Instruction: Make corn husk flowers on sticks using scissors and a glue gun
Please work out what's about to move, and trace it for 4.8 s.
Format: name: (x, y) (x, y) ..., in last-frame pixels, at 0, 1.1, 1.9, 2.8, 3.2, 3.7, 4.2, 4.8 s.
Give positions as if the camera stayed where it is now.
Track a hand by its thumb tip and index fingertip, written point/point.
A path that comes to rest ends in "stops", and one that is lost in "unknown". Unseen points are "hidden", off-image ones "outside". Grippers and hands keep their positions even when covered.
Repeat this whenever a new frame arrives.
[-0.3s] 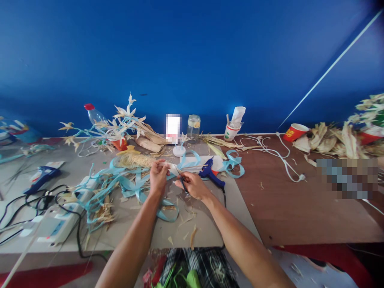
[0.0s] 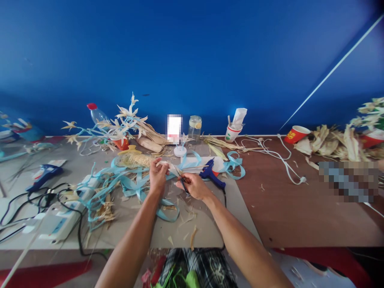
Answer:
black-handled scissors: (182, 181) (179, 183) (188, 172) (181, 178) (187, 175) stops
white corn husk petal: (170, 166) (166, 165) (169, 161) (174, 161) (185, 167) (190, 168) (192, 166) (193, 164)
left hand: (167, 163)/(162, 159) (164, 163)/(164, 158) (164, 163)/(163, 164) (170, 165)/(168, 165) (180, 168)/(177, 169) (180, 168)/(179, 172) (188, 183)/(188, 181) (178, 169)/(178, 171)
right hand: (176, 184)/(178, 183) (175, 189)/(178, 186) (189, 178)/(192, 167) (186, 179)/(190, 167) (187, 170)/(186, 165) (196, 165)/(195, 166) stops

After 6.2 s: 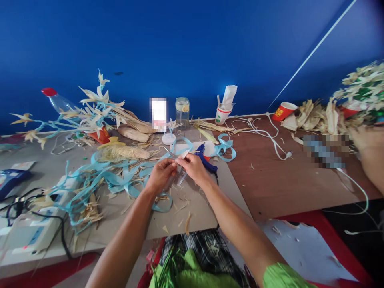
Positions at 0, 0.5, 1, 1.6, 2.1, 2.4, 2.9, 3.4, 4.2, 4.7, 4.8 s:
white corn husk petal: (175, 161) (176, 160) (159, 148) (166, 149) (166, 150) (164, 149) (156, 150) stops
left hand: (177, 164)/(177, 165) (178, 163)/(176, 164) (162, 154)/(160, 157) (167, 156)/(165, 159) (167, 158)/(165, 161) (165, 156)/(164, 160) (161, 155)/(160, 159) stops
right hand: (177, 159)/(177, 163) (178, 158)/(179, 162) (182, 157)/(181, 159) (199, 152)/(195, 152) (217, 158)/(216, 159) (210, 152)/(211, 156) (176, 155)/(176, 157) (180, 154)/(179, 159) (168, 154)/(169, 153) unknown

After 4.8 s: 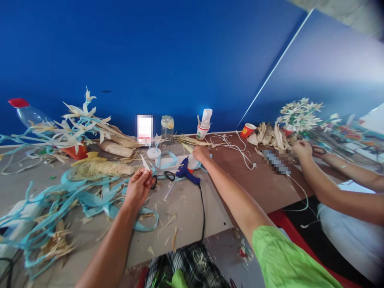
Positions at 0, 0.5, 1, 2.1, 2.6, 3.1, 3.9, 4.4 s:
white corn husk petal: (145, 164) (146, 164) hidden (150, 169) (138, 166) (142, 159) (154, 170) (149, 167)
large pale yellow corn husk: (189, 148) (196, 136) (153, 168) (162, 176) (196, 152) stops
narrow pale yellow husk piece: hidden hidden hidden hidden (150, 175) (151, 169) (161, 173) (156, 178)
left hand: (150, 171)/(148, 172) (150, 171)/(148, 173) (152, 174)/(152, 175) (153, 177)/(152, 180) (145, 173)/(143, 175) (149, 173)/(148, 175) (156, 176)/(155, 179) (153, 176)/(151, 178)
right hand: (195, 152)/(195, 151) (195, 142)/(196, 142) (159, 170)/(158, 175) (170, 171)/(172, 175) (203, 153)/(195, 156) (156, 184)/(161, 185) (162, 173)/(165, 175) (177, 162)/(178, 165)

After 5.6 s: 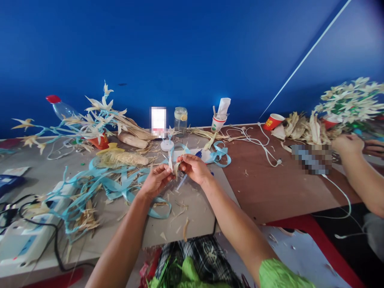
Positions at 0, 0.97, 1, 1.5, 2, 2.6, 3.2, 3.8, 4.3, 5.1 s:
white corn husk petal: (170, 162) (164, 157) (164, 157) hidden hidden (171, 163) stops
narrow pale yellow husk piece: (176, 168) (186, 162) (186, 163) (186, 162) (187, 162) (197, 154) stops
left hand: (172, 169)/(170, 172) (166, 163)/(164, 164) (166, 164)/(164, 163) (163, 169)/(166, 168) (163, 168)/(165, 169) (164, 163)/(165, 159) (163, 162)/(162, 165) (166, 164)/(166, 166) (168, 165)/(169, 166) (170, 165)/(170, 169)
right hand: (184, 157)/(182, 160) (188, 153)/(187, 155) (188, 153)/(187, 155) (188, 154)/(188, 156) (188, 154)/(188, 156) (176, 163)/(175, 167) (180, 160)/(177, 162) (173, 166)/(170, 168) (175, 162)/(178, 173) (172, 170)/(166, 162)

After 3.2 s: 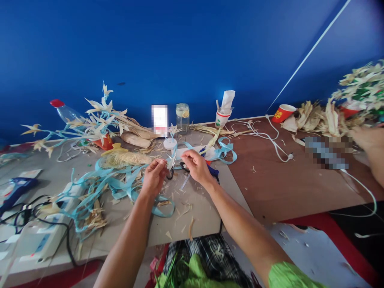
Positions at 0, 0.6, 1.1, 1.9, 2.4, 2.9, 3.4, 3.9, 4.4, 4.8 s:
left hand: (165, 161)/(164, 164) (169, 164)/(168, 165) (171, 164)/(171, 166) (172, 164)/(173, 168) (173, 165)/(173, 169) (180, 169)/(178, 175) (178, 172)/(175, 177) (180, 176)/(178, 181) (182, 174)/(179, 178) (178, 169)/(177, 173)
right hand: (183, 159)/(180, 161) (176, 166)/(172, 167) (177, 161)/(181, 172) (174, 169)/(168, 162) (177, 161)/(183, 169) (177, 160)/(186, 169) (185, 151)/(183, 164) (175, 167)/(177, 170) (176, 164)/(184, 170) (179, 158)/(182, 168)

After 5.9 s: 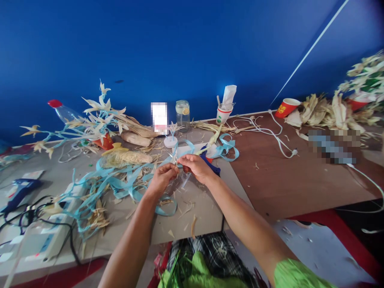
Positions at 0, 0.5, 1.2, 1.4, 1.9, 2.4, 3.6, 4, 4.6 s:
left hand: (178, 170)/(177, 173) (178, 168)/(178, 171) (175, 164)/(175, 170) (173, 162)/(173, 174) (167, 160)/(170, 173) (177, 165)/(174, 164) (176, 165)/(171, 160) (172, 163)/(166, 158) (178, 167)/(174, 160)
right hand: (178, 159)/(178, 165) (178, 163)/(180, 165) (177, 161)/(179, 164) (176, 162)/(179, 165) (176, 162)/(180, 165) (177, 161)/(179, 164) (177, 162)/(179, 166) (174, 168)/(178, 171) (177, 165)/(177, 167)

